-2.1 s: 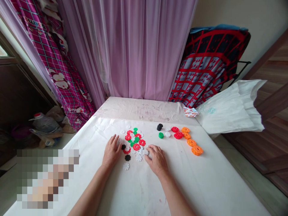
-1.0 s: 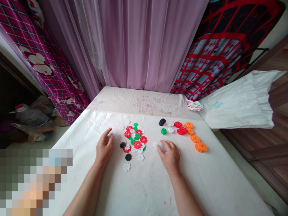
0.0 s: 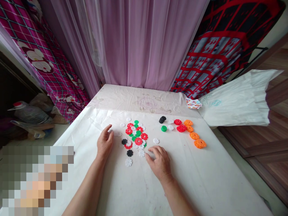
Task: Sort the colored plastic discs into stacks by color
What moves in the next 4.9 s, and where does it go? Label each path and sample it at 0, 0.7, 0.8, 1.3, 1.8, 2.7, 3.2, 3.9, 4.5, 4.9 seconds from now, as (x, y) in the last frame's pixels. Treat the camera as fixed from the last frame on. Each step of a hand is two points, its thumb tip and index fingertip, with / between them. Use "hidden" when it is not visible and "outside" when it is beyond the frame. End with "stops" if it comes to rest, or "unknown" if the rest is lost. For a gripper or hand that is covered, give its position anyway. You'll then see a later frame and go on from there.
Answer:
white plastic disc: (142, 154) (156, 140) (156, 140) (156, 140) (156, 140) hidden hidden hidden hidden hidden
white plastic disc: (129, 162) (129, 162) (129, 162) (129, 162) (134, 156) (156, 140) hidden hidden hidden hidden
white plastic disc: (141, 146) (141, 146) (141, 146) (141, 146) (141, 146) (141, 146) (142, 145) (142, 144) (156, 140) (156, 140)
right hand: (149, 151)/(149, 150) (158, 140)/(159, 139) (157, 141)/(158, 139) (150, 146)/(149, 145) (135, 157)/(135, 154) (157, 141)/(158, 139) (138, 147)/(139, 139) (143, 146)/(143, 142) (158, 141)/(160, 140) (157, 140)/(158, 139)

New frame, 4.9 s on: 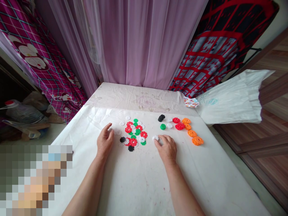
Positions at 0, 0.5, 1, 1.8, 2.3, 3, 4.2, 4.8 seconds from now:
white plastic disc: (142, 139) (142, 139) (155, 139) hidden hidden hidden hidden hidden
red plastic disc: (144, 134) (144, 134) (144, 134) (144, 134) (144, 142) (143, 145) stops
white plastic disc: hidden hidden hidden hidden (139, 138) (143, 138) (155, 138) (155, 138)
red plastic disc: (133, 142) (133, 142) (133, 142) (133, 142) (133, 142) (133, 142) (133, 142) (144, 135)
right hand: (156, 138)/(157, 137) (141, 141)/(143, 138) (159, 139)/(161, 137) (147, 139)/(145, 135) (143, 144)/(142, 142) (144, 139)/(143, 135) (133, 145)/(133, 140) (141, 140)/(139, 139)

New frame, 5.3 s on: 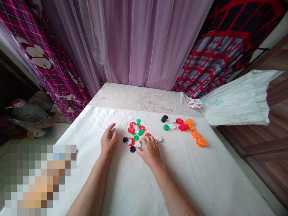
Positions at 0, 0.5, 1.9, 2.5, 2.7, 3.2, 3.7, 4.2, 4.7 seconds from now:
red plastic disc: (147, 145) (147, 145) (148, 136) (170, 144) (170, 144) (169, 144) (169, 144) (169, 144) hidden
red plastic disc: (148, 135) (148, 135) (148, 137) (170, 145) (170, 145) hidden hidden hidden hidden
white plastic disc: (138, 145) (160, 139) hidden (159, 139) stops
red plastic disc: (131, 142) (131, 142) (131, 142) (131, 142) (131, 142) (131, 141) (140, 139) (172, 143) (170, 144)
right hand: (137, 146)/(138, 143) (162, 139)/(162, 138) (147, 137)/(148, 134) (169, 144)/(170, 143) (169, 143)/(168, 143) (129, 144)/(129, 139) (144, 138)/(143, 139) (177, 142)/(176, 143) (170, 144)/(172, 140)

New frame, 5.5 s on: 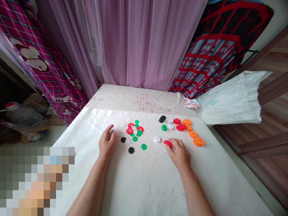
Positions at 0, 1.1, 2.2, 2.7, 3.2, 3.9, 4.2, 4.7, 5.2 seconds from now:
green plastic disc: (144, 146) (165, 126) hidden (164, 127) hidden hidden hidden hidden hidden
green plastic disc: (139, 133) (139, 133) (139, 133) (141, 131) (166, 126) (164, 127) stops
right hand: (167, 143)/(168, 139) (165, 126)/(166, 124) (151, 129)/(149, 128) (141, 133)/(140, 130) (167, 127)/(166, 125) (172, 129)/(169, 129) (172, 129)/(169, 129) (135, 141)/(135, 140) (137, 143)/(137, 140)

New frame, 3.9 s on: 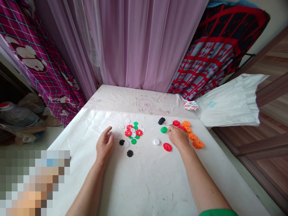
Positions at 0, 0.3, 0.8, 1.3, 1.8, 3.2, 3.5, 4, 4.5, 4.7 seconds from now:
green plastic disc: (134, 141) (134, 141) (134, 141) (136, 144) (165, 128) stops
green plastic disc: (137, 137) (137, 137) (137, 137) (137, 137) (137, 137) (137, 137) (138, 138) (138, 141) (139, 144) (138, 144)
red plastic disc: (139, 133) (139, 133) (139, 133) (139, 133) (139, 133) (140, 129) (142, 126) stops
white plastic disc: (134, 134) (134, 134) (134, 134) (134, 134) (134, 134) (134, 134) (132, 135) (130, 137) (136, 142) (136, 142)
right hand: (172, 131)/(168, 131) (172, 131)/(168, 131) (134, 144)/(134, 143) (136, 146)/(135, 142) (165, 130)/(165, 127) (139, 137)/(137, 135) (134, 139)/(131, 135) (130, 141)/(129, 136) (142, 146)/(140, 143) (139, 147)/(139, 142)

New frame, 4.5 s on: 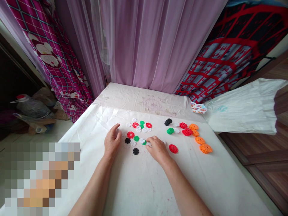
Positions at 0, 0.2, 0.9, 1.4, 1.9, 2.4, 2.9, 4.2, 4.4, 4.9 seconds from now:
green plastic disc: (144, 143) (143, 143) (174, 129) (171, 129) (171, 129) (171, 130) (172, 129) hidden hidden hidden
green plastic disc: (142, 122) (142, 122) (142, 122) (142, 122) (142, 122) (142, 122) (142, 122) (172, 129) stops
right hand: (147, 145)/(145, 143) (145, 146)/(144, 141) (177, 129)/(176, 128) (178, 130)/(176, 129) (173, 132)/(167, 125) (174, 132)/(168, 128) (152, 126)/(148, 125) (175, 129)/(173, 128) (176, 128)/(174, 128) (179, 128)/(175, 127)

